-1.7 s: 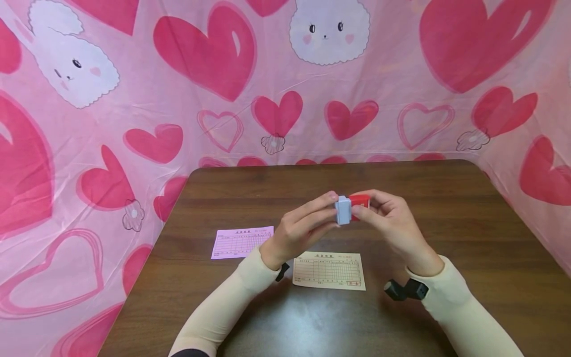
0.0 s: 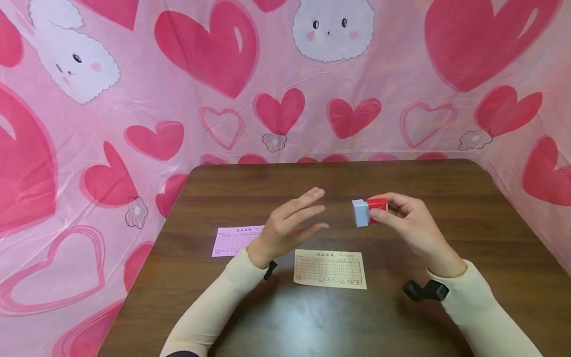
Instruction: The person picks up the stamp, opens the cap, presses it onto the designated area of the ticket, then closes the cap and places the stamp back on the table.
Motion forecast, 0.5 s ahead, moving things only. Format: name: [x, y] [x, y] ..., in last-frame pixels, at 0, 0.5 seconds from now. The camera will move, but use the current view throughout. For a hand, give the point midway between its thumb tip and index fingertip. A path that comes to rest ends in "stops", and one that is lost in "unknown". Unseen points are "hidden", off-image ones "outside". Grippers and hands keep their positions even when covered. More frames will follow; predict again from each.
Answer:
red stamp with light blue cap: [368, 210] [385, 216]
left hand: [329, 219] [299, 211]
right hand: [371, 210] [387, 216]

